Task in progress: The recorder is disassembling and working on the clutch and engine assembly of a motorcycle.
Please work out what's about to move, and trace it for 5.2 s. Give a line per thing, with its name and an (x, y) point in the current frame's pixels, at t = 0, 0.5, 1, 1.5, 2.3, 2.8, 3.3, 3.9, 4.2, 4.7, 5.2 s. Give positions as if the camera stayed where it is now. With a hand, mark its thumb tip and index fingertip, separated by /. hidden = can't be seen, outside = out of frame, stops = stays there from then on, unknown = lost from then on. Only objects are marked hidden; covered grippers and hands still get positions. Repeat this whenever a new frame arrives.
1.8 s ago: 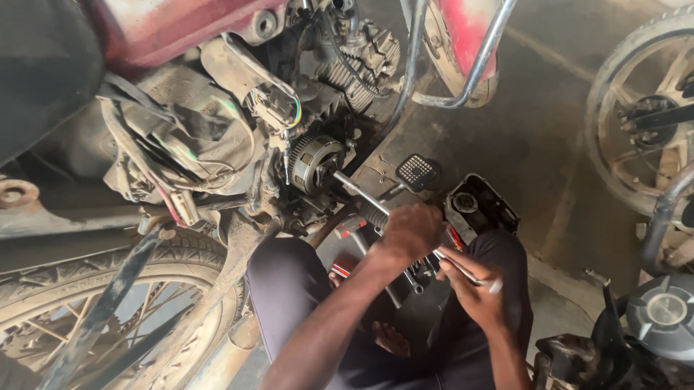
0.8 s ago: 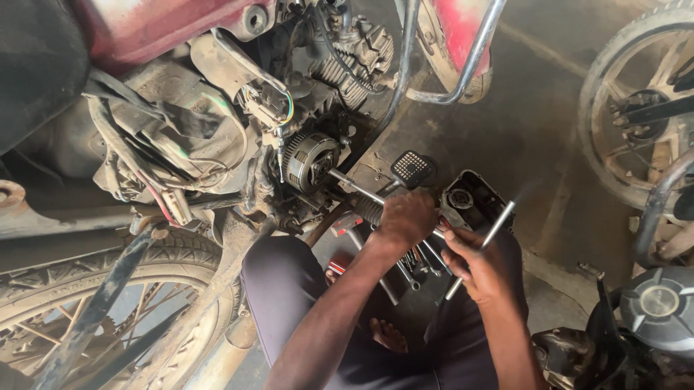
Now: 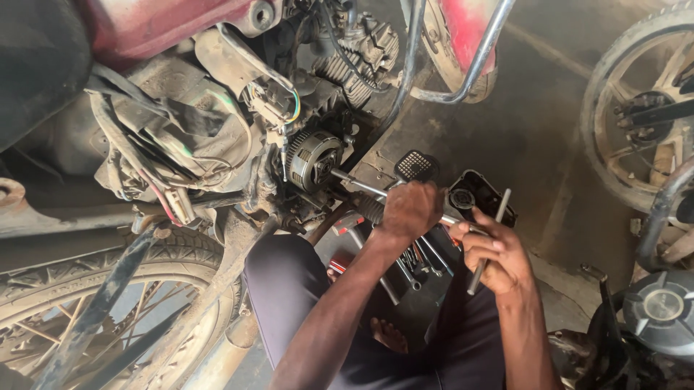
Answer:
chrome T-handle socket wrench: (423, 211) (414, 229) (422, 216) (419, 223) (414, 218) (411, 219) (411, 214) (412, 215) (407, 211) (427, 219) (422, 210)
left hand: (445, 191)/(425, 199) (435, 214)/(427, 211) (449, 198)/(430, 205) (435, 208)/(425, 215) (443, 206)/(425, 208) (441, 204)/(422, 211) (433, 202)/(419, 208) (441, 204)/(420, 198) (443, 194)/(419, 197) (460, 201)/(443, 201) (453, 195)/(434, 200)
right hand: (483, 211)/(464, 222) (436, 257)/(432, 231) (493, 252)/(462, 263) (468, 257)/(447, 255) (470, 252)/(474, 228) (467, 247)/(461, 226) (494, 246)/(496, 228) (483, 283)/(475, 280) (508, 250)/(504, 248) (474, 276)/(460, 248) (480, 256)/(470, 233)

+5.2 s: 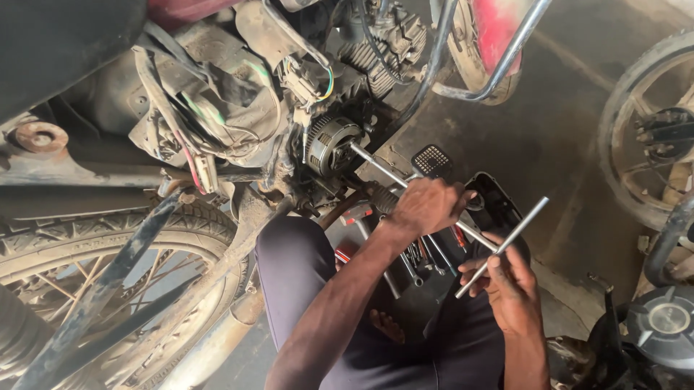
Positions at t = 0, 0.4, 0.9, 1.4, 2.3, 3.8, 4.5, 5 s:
left hand: (472, 195)/(451, 199) (469, 198)/(451, 200) (473, 210)/(444, 202) (488, 209)/(465, 212) (482, 207)/(466, 207) (476, 201)/(460, 201) (476, 198)/(455, 202) (477, 197)/(458, 196)
right hand: (494, 258)/(484, 235) (497, 257)/(482, 252) (478, 252)/(464, 238) (481, 249)/(491, 230) (486, 249)/(492, 234) (496, 254)/(493, 240) (478, 259)/(489, 241) (492, 251)/(481, 231)

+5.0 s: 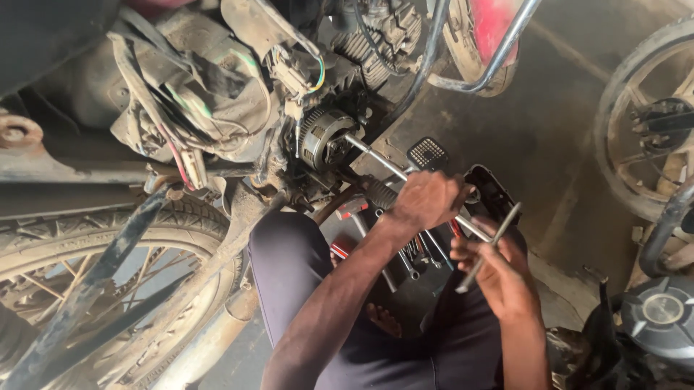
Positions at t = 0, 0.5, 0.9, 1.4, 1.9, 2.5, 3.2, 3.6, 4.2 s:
chrome T-handle socket wrench: (434, 202) (434, 212) (423, 218) (412, 219) (412, 224) (413, 218) stops
left hand: (471, 190)/(451, 189) (473, 217)/(449, 207) (449, 220)/(437, 213) (436, 214)/(425, 222) (437, 230)/(432, 224) (444, 221)/(423, 214) (440, 220)/(432, 213) (441, 220)/(425, 218) (449, 219)/(433, 216)
right hand: (486, 244)/(474, 224) (485, 264)/(480, 253) (467, 258)/(462, 245) (459, 256)/(450, 239) (459, 258)/(478, 237) (478, 251)/(454, 248) (466, 257)/(486, 235) (462, 268)/(461, 246) (469, 261)/(471, 242)

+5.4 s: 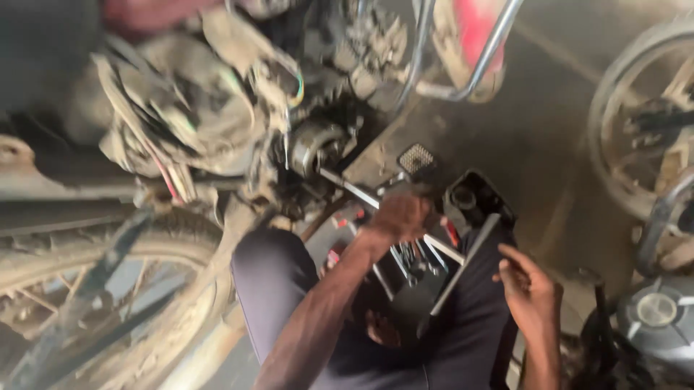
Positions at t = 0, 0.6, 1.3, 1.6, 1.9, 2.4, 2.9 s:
chrome T-handle socket wrench: (407, 224) (413, 225) (420, 222) (419, 217) (412, 220) (411, 221) (415, 217)
left hand: (440, 221)/(421, 210) (448, 225)/(424, 221) (452, 221)/(429, 214) (439, 231)/(425, 210) (437, 232)/(423, 212) (454, 216)/(423, 217) (459, 213)/(427, 219)
right hand: (501, 262)/(501, 249) (462, 271)/(458, 249) (457, 271)/(455, 251) (469, 262)/(446, 250) (464, 264)/(455, 240) (473, 296)/(467, 290) (463, 268)/(457, 244)

